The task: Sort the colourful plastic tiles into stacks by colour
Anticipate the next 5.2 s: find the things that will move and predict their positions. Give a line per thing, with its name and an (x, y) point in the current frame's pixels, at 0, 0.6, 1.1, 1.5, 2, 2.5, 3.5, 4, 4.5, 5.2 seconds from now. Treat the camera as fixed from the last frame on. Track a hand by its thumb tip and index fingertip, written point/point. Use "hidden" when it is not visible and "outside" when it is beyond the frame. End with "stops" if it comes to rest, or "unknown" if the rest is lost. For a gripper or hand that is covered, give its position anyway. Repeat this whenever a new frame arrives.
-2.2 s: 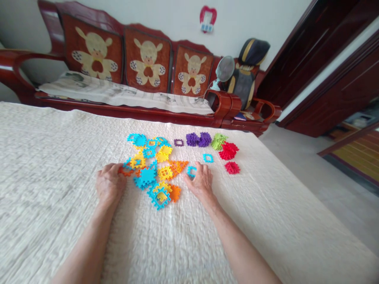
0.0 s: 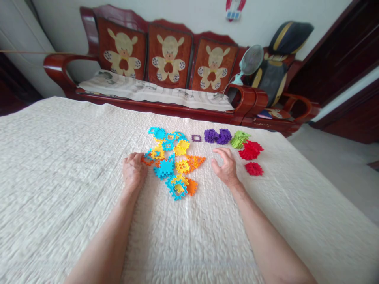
light blue frame tile: (178, 187) (187, 182) (211, 163) (210, 165) (207, 164) (229, 154) stops
solid yellow tile: (181, 184) (181, 184) (181, 184) (181, 184) (181, 184) (181, 184) (181, 184) (181, 184) (181, 184) (184, 176)
right hand: (214, 160)/(212, 151) (190, 183)/(183, 179) (211, 165)/(214, 155) (213, 172)/(209, 160) (210, 173)/(208, 168) (226, 157)/(232, 150) (224, 155)/(230, 151) (224, 155)/(232, 151) (202, 164)/(199, 164) (180, 186)/(179, 173)

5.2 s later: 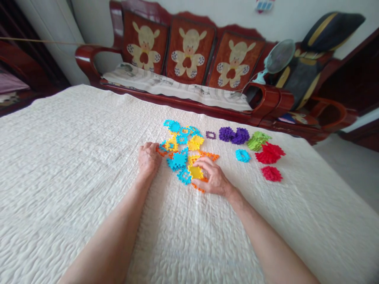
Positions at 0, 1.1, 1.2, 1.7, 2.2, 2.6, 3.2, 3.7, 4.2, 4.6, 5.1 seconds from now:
light blue window tile: (185, 176) (200, 158) (206, 155) (226, 153) (220, 157) (221, 158) (229, 151) (242, 154) stops
solid yellow tile: (197, 171) (208, 170) stops
right hand: (192, 180)/(192, 167) (205, 160)/(203, 158) (211, 157)/(210, 153) (230, 155)/(231, 153) (225, 157)/(226, 156) (220, 164)/(224, 159) (228, 157)/(232, 153) (244, 156)/(248, 153) (242, 157)/(247, 154) (241, 154)/(245, 150) (187, 166)/(182, 155)

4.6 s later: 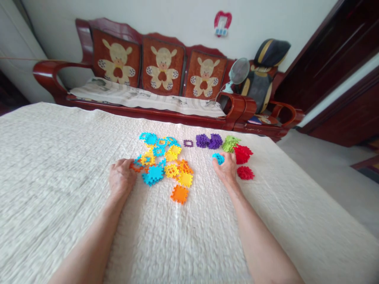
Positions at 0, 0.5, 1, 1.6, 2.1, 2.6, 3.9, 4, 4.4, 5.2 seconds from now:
solid light blue tile: (156, 173) (156, 173) (174, 162) (198, 163) (198, 165) (202, 166) (181, 177) stops
solid light blue tile: (151, 139) (151, 139) (151, 139) (151, 139) (151, 139) (151, 139) (151, 139) (151, 139) (150, 139) (144, 159)
right hand: (215, 158)/(218, 154) (162, 179)/(155, 169) (172, 171)/(173, 157) (195, 170)/(201, 157) (193, 172)/(198, 160) (195, 172)/(199, 157) (177, 163)/(176, 154) (170, 155)/(170, 146) (150, 145)/(149, 136) (152, 153)/(150, 152)

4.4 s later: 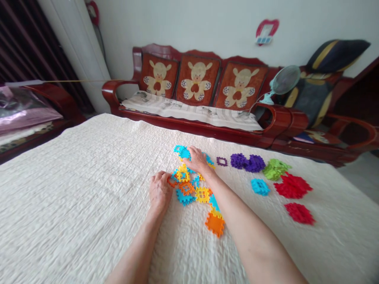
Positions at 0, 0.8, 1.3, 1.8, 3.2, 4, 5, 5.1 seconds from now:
light blue frame tile: hidden hidden hidden (181, 157) (224, 178) (232, 200) (235, 199) (235, 199)
solid light blue tile: (185, 153) (179, 175) stops
left hand: (166, 180)/(172, 176) (163, 180)/(171, 175) (162, 181)/(171, 175) (164, 181)/(170, 175) (164, 180)/(169, 175) (162, 192)/(163, 188) (160, 189)/(162, 184) (160, 189)/(162, 184)
right hand: (185, 159)/(184, 150) (188, 170)/(185, 168) (179, 154)/(176, 150) (179, 161)/(180, 158) (234, 178)/(227, 176) (242, 212)/(236, 200) (243, 212)/(242, 197) (245, 213)/(240, 198)

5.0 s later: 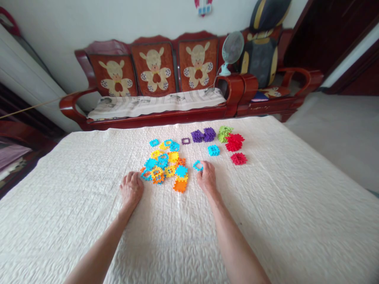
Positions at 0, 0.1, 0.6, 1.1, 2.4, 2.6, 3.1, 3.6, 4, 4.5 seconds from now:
light blue frame tile: (198, 166) (199, 165) (200, 166) (201, 165) (216, 149) stops
left hand: (138, 178)/(140, 174) (138, 178)/(140, 174) (138, 178)/(140, 174) (135, 168)/(137, 166) (135, 165)/(136, 164) stops
right hand: (201, 172)/(199, 162) (203, 172)/(198, 163) (197, 168)/(206, 161) (200, 169)/(205, 162) (212, 151)/(218, 145) (213, 152)/(217, 146) (212, 152)/(217, 146) (204, 152)/(203, 147) (178, 147)/(181, 144) (175, 149)/(176, 148)

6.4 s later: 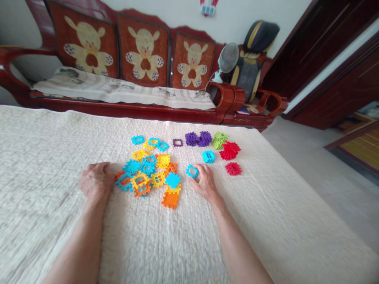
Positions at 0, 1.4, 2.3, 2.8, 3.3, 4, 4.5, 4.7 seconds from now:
light blue arch tile: (192, 171) (210, 154) (209, 154) (206, 155) (202, 156) (204, 156) (194, 160) (188, 167)
right hand: (192, 178)/(192, 167) (207, 156)/(213, 151) (206, 157)/(212, 151) (204, 156)/(206, 150) (168, 150)/(164, 148) (202, 162)/(207, 151) (195, 167)/(194, 156) (193, 175)/(186, 165)

